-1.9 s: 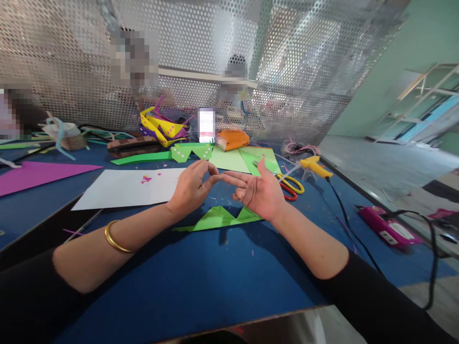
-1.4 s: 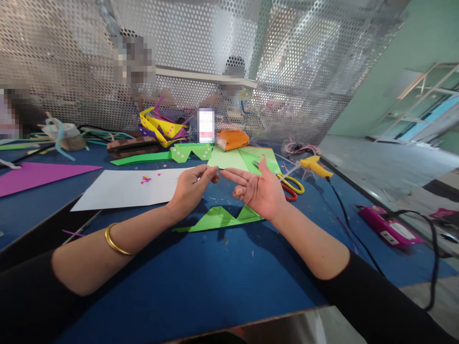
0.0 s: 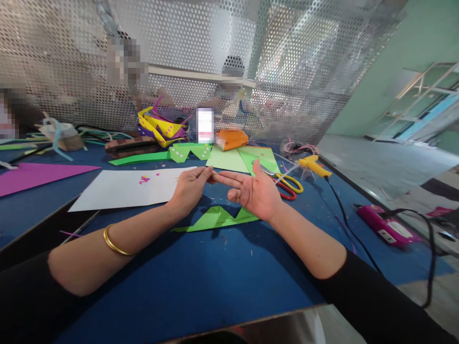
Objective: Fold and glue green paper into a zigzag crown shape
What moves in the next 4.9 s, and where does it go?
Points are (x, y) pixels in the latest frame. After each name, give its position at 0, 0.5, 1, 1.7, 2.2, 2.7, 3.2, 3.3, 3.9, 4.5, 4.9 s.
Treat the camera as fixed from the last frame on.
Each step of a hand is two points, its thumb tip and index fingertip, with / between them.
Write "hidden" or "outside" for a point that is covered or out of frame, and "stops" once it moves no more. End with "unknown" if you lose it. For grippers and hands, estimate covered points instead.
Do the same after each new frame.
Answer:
left hand: (214, 166)/(217, 179) (236, 191)/(238, 189) (231, 192)/(228, 200) (231, 189)/(225, 196) (227, 181)/(225, 185) (228, 187)/(224, 192) (218, 170)/(213, 178) (216, 169)/(214, 177) (222, 177)/(218, 175) (226, 180)/(225, 180) (228, 185)/(226, 184)
right hand: (252, 160)/(221, 174) (228, 189)/(225, 172) (221, 192)/(227, 170) (222, 191)/(228, 171) (223, 189)/(233, 166) (222, 192)/(231, 168) (231, 184)/(231, 176) (235, 179)/(235, 185) (230, 184)/(233, 180) (229, 182)/(231, 183) (229, 185)/(230, 192)

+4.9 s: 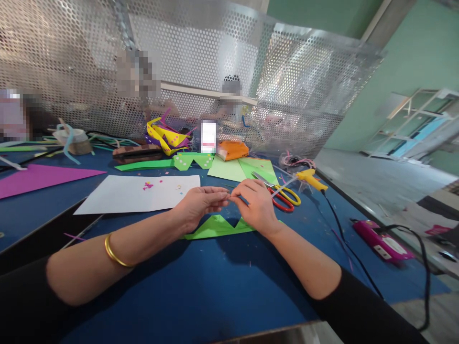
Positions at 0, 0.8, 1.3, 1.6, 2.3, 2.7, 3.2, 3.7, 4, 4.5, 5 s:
left hand: (230, 194)/(228, 193) (233, 198)/(232, 196) (232, 191)/(226, 191) (230, 189)/(230, 193) (223, 181)/(230, 190) (225, 183)/(232, 193) (231, 190)/(228, 193) (232, 191)/(225, 198) (227, 186)/(217, 199) (218, 176)/(231, 193) (224, 180)/(234, 196)
right hand: (231, 195)/(232, 201) (231, 194)/(234, 200) (245, 178)/(247, 193) (231, 191)/(229, 190) (236, 185)/(241, 193) (235, 192)/(233, 199) (243, 186)/(241, 194) (235, 189)/(238, 194) (234, 190)/(238, 195) (241, 185)/(238, 189) (229, 195)/(232, 202)

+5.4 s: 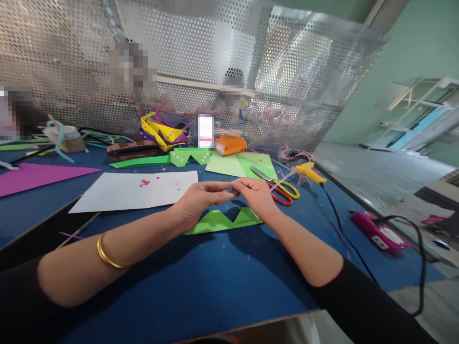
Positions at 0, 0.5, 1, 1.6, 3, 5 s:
folded green zigzag paper: (224, 223) (224, 223) (224, 223) (224, 223) (201, 195) (222, 194)
left hand: (235, 195)/(237, 186) (204, 168)/(217, 184) (224, 176)/(225, 185) (219, 178)/(219, 185) (192, 179)/(190, 185) (222, 190)/(220, 194)
right hand: (232, 183)/(229, 192) (238, 173)/(233, 186) (234, 181)/(231, 177) (235, 204)/(234, 202) (216, 203)/(219, 207) (235, 200)/(232, 203)

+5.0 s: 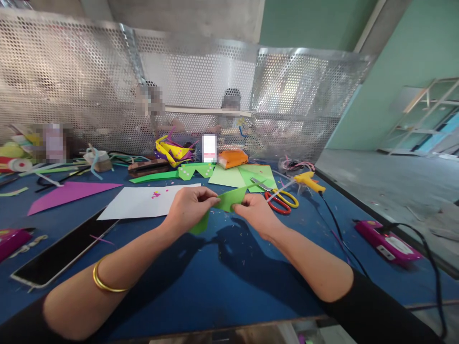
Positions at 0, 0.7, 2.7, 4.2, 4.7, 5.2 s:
folded green zigzag paper: (220, 203) (219, 205) (219, 203) (223, 225) (227, 230) (228, 230)
left hand: (219, 199)/(218, 202) (219, 201)/(219, 204) (219, 198)/(218, 202) (215, 237)/(222, 233) (222, 251)/(224, 252) (223, 253)/(225, 257)
right hand: (231, 208)/(228, 211) (227, 207)/(226, 207) (234, 193)/(230, 205) (238, 225)/(233, 225) (235, 249)/(233, 251) (234, 248)/(236, 256)

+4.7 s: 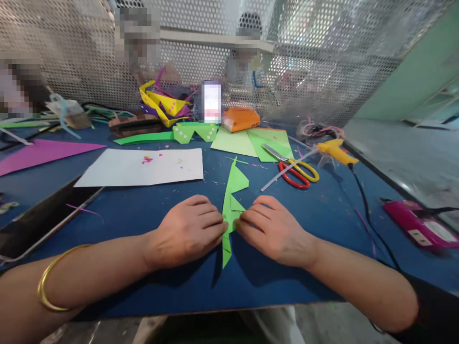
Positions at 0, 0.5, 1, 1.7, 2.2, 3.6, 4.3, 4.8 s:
folded green zigzag paper: (231, 205) (232, 205) (233, 196) stops
left hand: (225, 229)/(228, 230) (226, 232)/(229, 235) (229, 219)/(219, 228) (229, 215)/(221, 222) (229, 216)/(222, 219) (228, 218)/(219, 220) (230, 217)/(228, 221) (229, 218)/(229, 221)
right hand: (241, 227)/(238, 228) (240, 227)/(241, 234) (241, 220)/(241, 227) (238, 222)/(245, 229) (237, 222)/(244, 227) (238, 221)/(246, 224) (242, 220)/(243, 220) (233, 223)/(246, 216)

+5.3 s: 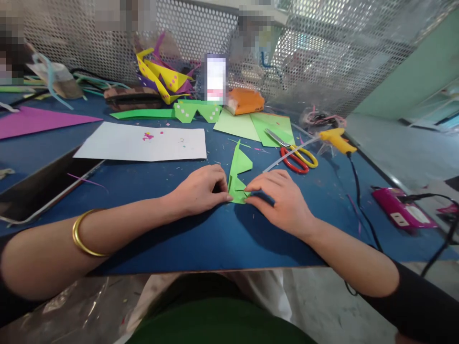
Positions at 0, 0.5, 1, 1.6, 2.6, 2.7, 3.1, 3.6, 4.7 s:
folded green zigzag paper: (236, 177) (234, 174) (236, 173) (236, 175) (232, 173) (233, 173) (237, 174) (218, 162) (230, 183)
left hand: (231, 196)/(222, 197) (226, 197)/(226, 198) (235, 216)/(223, 214) (228, 218)/(221, 217) (228, 213)/(222, 215) (226, 198)/(222, 201) (227, 195)/(223, 199) (186, 157)/(194, 159) (224, 193)/(222, 199)
right hand: (242, 199)/(246, 194) (239, 231)/(229, 196) (255, 217)/(231, 193) (253, 222)/(234, 202) (246, 221)/(232, 211) (250, 209)/(232, 200) (247, 147)/(237, 141) (242, 160)/(236, 154) (244, 196)/(236, 184)

